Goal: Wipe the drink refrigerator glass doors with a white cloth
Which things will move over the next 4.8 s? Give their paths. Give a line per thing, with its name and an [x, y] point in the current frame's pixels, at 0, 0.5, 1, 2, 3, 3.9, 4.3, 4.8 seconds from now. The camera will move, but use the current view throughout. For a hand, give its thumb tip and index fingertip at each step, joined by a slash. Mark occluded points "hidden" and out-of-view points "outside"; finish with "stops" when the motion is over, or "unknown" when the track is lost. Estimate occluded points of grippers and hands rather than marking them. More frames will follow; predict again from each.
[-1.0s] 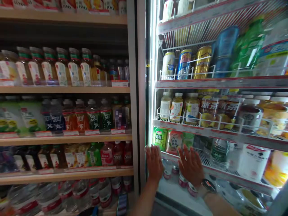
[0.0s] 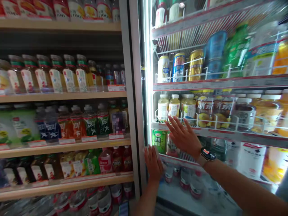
white cloth: [153, 158] [153, 124] [153, 158] [185, 150] [185, 148] [180, 136] [193, 139] [188, 140]
left hand: [157, 157]/[154, 148] [157, 123]/[151, 112] [156, 157]/[153, 148] [189, 154]/[195, 145] [189, 154]/[197, 146] [184, 139]/[172, 126] [170, 139]/[163, 124] [162, 135]/[160, 121]
right hand: [169, 135]/[165, 122] [169, 134]/[165, 122] [169, 133]/[165, 121] [201, 136]/[201, 123] [202, 136]/[200, 122] [201, 145]/[199, 131] [180, 141]/[179, 127] [172, 143]/[167, 132]

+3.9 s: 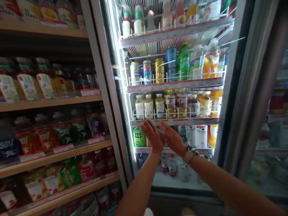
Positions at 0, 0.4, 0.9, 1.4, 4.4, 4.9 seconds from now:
white cloth: [151, 128] [160, 129] [157, 130] [157, 116] hidden hidden
left hand: [154, 130]/[145, 122] [143, 132]/[137, 121] [139, 130]/[136, 119] [138, 131]/[135, 120] unknown
right hand: [165, 132]/[160, 122] [152, 133]/[149, 121] [147, 136]/[141, 127] [150, 121]/[140, 114] unknown

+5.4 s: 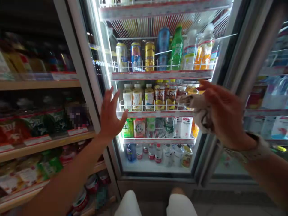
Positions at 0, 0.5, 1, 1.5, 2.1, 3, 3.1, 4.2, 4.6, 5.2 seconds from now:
white cloth: hidden [151, 106] [148, 112] [138, 117] [128, 96] [178, 89] [172, 101] [175, 120] [174, 125] [173, 139]

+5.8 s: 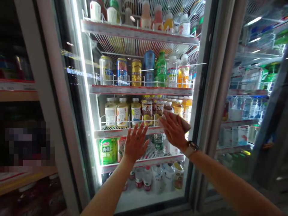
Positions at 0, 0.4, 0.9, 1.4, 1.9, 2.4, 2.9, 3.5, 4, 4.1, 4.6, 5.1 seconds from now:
white cloth: [176, 123] [171, 164] [188, 115] [187, 149] [193, 127] [170, 115] [129, 155] [105, 113] [116, 163] [117, 157] [97, 144] [99, 150]
right hand: [165, 128]/[160, 117] [166, 166]/[156, 165] [180, 119]/[179, 107] [184, 152]/[177, 144] [189, 132]/[192, 121] [162, 120]/[164, 107] [125, 161]/[110, 155] [99, 119]/[81, 105] [113, 170]/[97, 169] [113, 163]/[96, 161] [105, 146]/[90, 131] [119, 138]/[113, 123]

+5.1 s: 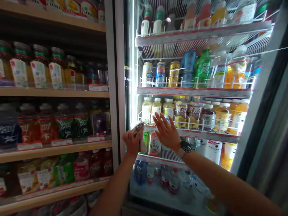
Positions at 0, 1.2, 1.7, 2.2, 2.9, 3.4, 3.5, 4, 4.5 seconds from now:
white cloth: [139, 137] [135, 134] [135, 133] [143, 137] [141, 163] [137, 171] [128, 161] [139, 130] [139, 141]
left hand: [138, 132]/[141, 128] [138, 137]/[140, 134] [138, 136]/[138, 127] [145, 130]/[141, 119] [130, 160]/[131, 150] [128, 171]/[127, 168] [123, 152]/[124, 150] [145, 134]/[139, 127] [148, 143]/[147, 133]
right hand: [155, 130]/[153, 117] [154, 131]/[153, 119] [154, 132]/[152, 119] [155, 133]/[149, 124] [149, 149]/[149, 135] [155, 154]/[151, 150] [159, 139]/[154, 133] [162, 127]/[160, 114] [159, 128]/[161, 114]

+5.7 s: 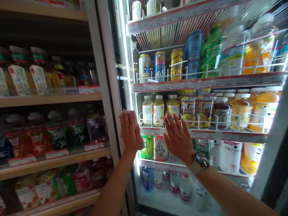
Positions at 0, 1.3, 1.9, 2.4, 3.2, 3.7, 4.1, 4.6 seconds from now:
white cloth: [131, 128] [158, 112] [166, 145] [184, 141] [184, 121] [187, 131] [214, 128] [209, 127]
left hand: [137, 125]/[130, 112] [168, 116]/[168, 100] [170, 149]/[180, 141] [193, 146]/[200, 134] [199, 125]/[204, 108] [197, 131]/[206, 116] [229, 133]/[247, 117] [217, 135]/[237, 121]
right hand: [164, 133]/[165, 118] [202, 128]/[212, 112] [204, 128]/[213, 112] [205, 128]/[213, 112] [206, 128]/[214, 111] [239, 137]/[254, 121] [243, 137]/[254, 121] [246, 138]/[256, 121]

